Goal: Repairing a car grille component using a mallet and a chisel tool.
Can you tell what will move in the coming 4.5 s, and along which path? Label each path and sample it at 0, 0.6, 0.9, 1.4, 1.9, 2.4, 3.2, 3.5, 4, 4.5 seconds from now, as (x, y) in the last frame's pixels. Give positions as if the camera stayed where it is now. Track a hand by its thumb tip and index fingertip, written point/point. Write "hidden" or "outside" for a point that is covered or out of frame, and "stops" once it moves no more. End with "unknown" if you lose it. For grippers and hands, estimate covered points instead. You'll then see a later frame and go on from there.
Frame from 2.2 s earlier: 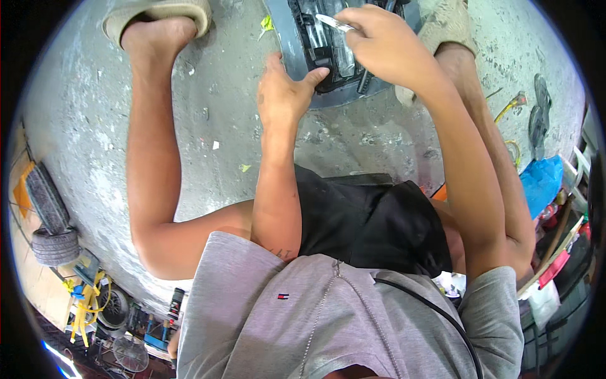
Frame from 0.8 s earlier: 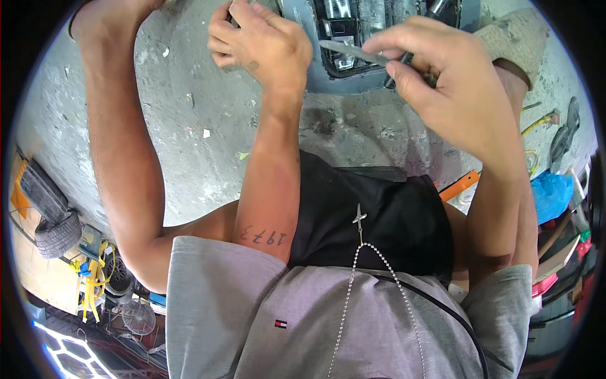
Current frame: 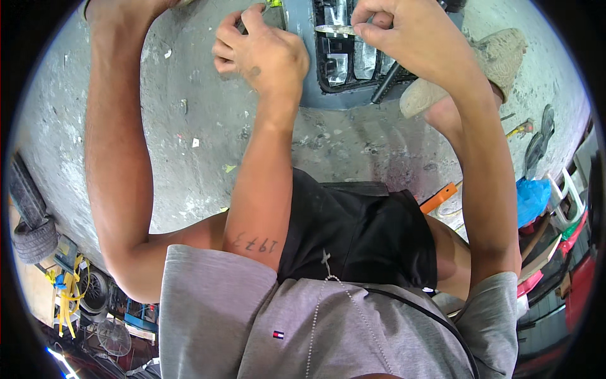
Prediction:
metal chisel blade with taped handle: (348, 30) (348, 26) (344, 25) (337, 24) (377, 26) (378, 29) (358, 20) (357, 14) hidden hidden
black rubber mallet with steel shaft: (402, 62) (402, 62) (402, 62) (402, 62) (402, 62) (437, 7) (508, 133) (522, 149) (466, 110) (440, 104)
left hand: (265, 28)/(256, 10) (260, 31)/(253, 11) (258, 33)/(250, 13) (297, 23)/outside (412, 38)/(415, 25) (404, 31)/(399, 30) (377, 23)/(376, 20) (373, 20)/(368, 18) outside outside
right hand: (369, 28)/(368, 27) (371, 25)/(371, 21) (367, 26)/(367, 23) (366, 16)/(365, 17) outside (415, 20)/outside (473, 169)/(473, 129) (506, 169)/(505, 131) (465, 140)/(451, 112) (443, 140)/(424, 113)

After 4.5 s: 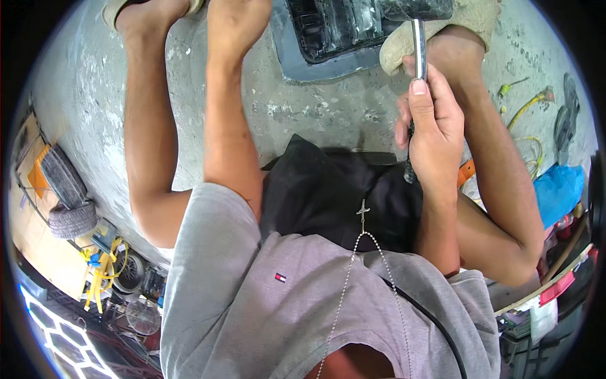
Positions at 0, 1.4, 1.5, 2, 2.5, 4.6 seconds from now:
metal chisel blade with taped handle: hidden (206, 60) (215, 35) outside (355, 2) (341, 4)
black rubber mallet with steel shaft: (419, 55) (404, 57) (402, 57) (400, 61) (405, 63) (415, 56)
left hand: outside (215, 43)/(218, 36) (234, 22)/(232, 16) outside outside/(365, 7) outside/(368, 5)
right hand: (417, 80)/(401, 63) (407, 79)/(396, 63) (407, 80)/(393, 65) (403, 83)/(395, 66) (403, 84)/(393, 71) (410, 78)/(404, 68)

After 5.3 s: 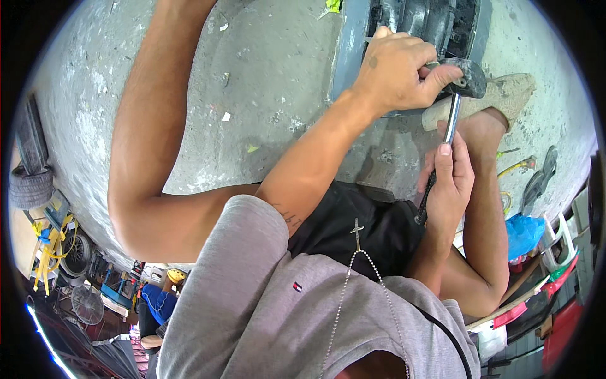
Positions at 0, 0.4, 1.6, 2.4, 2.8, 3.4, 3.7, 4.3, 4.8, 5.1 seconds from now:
metal chisel blade with taped handle: (412, 55) (410, 54) (426, 52) (421, 52) (424, 55) (420, 52) (424, 50) hidden hidden hidden
black rubber mallet with steel shaft: (452, 120) (447, 119) (545, 227) (530, 188) (527, 188) (539, 195) (498, 124) (449, 111) stops
left hand: (458, 84)/(420, 76) (463, 87)/(425, 74) (452, 50)/(425, 61) (449, 44)/(427, 56) (447, 47)/(427, 59) (442, 43)/(423, 55) (431, 35)/(414, 53) outside outside outside
right hand: (444, 142)/(439, 123) (441, 139)/(433, 123) (521, 227)/(529, 185) (511, 204)/(506, 168) (511, 199)/(502, 161) (538, 212)/(527, 179) (485, 139)/(463, 138) (446, 126)/(423, 133) (442, 124)/(421, 134) (440, 125)/(420, 134)

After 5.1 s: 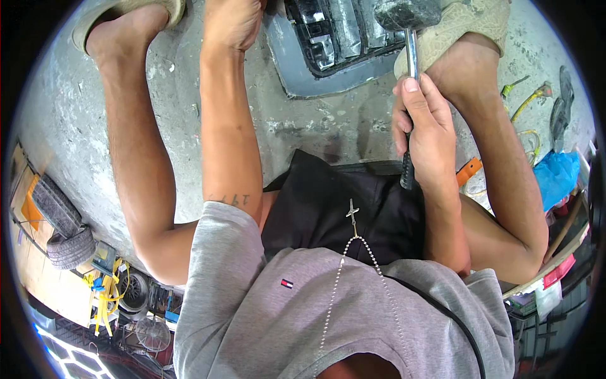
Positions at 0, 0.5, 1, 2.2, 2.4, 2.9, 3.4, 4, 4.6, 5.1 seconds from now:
metal chisel blade with taped handle: hidden hidden hidden outside outside outside outside outside (324, 21) (311, 20)
black rubber mallet with steel shaft: (412, 57) (411, 52) (408, 54) hidden hidden outside hidden outside outside outside
left hand: outside outside outside outside outside outside outside outside (301, 30)/(288, 7) (289, 27)/(287, 22)
right hand: (410, 76)/(394, 94) (402, 72)/(393, 92) (396, 77)/(392, 94) unknown

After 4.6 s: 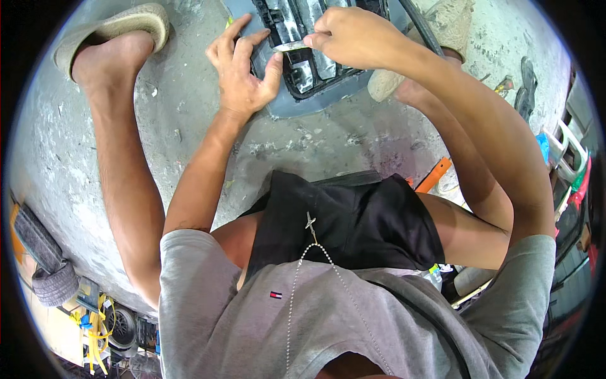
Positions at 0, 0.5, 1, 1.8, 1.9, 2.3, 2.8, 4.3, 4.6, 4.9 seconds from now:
metal chisel blade with taped handle: (301, 45) (289, 43) (291, 42) (295, 39) (291, 39) (287, 39) (295, 38) (276, 28) (316, 52) (316, 50)
left hand: (280, 53)/(269, 31) (268, 50)/(267, 45) (265, 51)/(263, 35) (264, 62)/(242, 46) (272, 60)/(250, 43) (284, 62)/(270, 40) (254, 53)/(227, 30) (265, 41)/(251, 35) (300, 60)/(304, 32) (270, 50)/(264, 29)
right hand: (315, 37)/(328, 45) (302, 42)/(319, 40) (336, 9)/(327, 9) (315, 29)/(321, 27) (315, 29)/(321, 27) (310, 29)/(313, 22) (310, 34)/(323, 28) (295, 35)/(288, 25) (327, 67)/(317, 41) (330, 59)/(318, 31)

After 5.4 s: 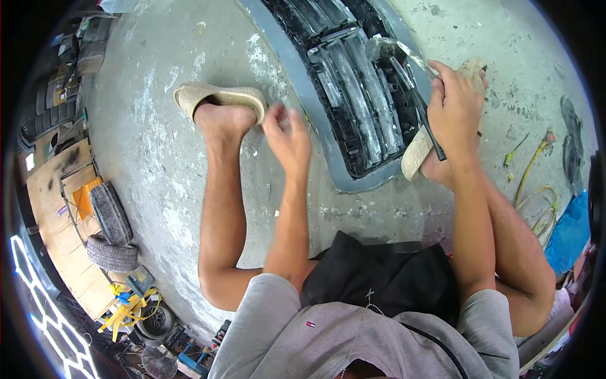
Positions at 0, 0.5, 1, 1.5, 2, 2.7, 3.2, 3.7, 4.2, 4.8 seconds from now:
metal chisel blade with taped handle: (423, 65) (439, 77) (445, 75) (464, 71) (396, 121) (327, 131) (336, 130) (337, 124) (352, 105) (350, 110)
black rubber mallet with steel shaft: (404, 78) (404, 78) (404, 78) (404, 78) (404, 78) (404, 78) (425, 107) (439, 133) (464, 53) (470, 108)
left hand: (293, 111)/(278, 105) (271, 47)/(255, 41) (281, 42)/(265, 38) (181, 350)/(185, 302) outside (157, 311)/(168, 274) (333, 122)/(335, 114) (335, 112)/(337, 116) (347, 115)/(347, 117) (346, 116)/(349, 114)
right hand: (440, 82)/(431, 63) (443, 83)/(438, 69) (450, 84)/(448, 70) (470, 80)/(468, 65) (404, 123)/(394, 113) (340, 117)/(340, 114) (339, 106)/(336, 96) (404, 101)/(421, 87) (452, 89)/(437, 64) (451, 92)/(445, 67)

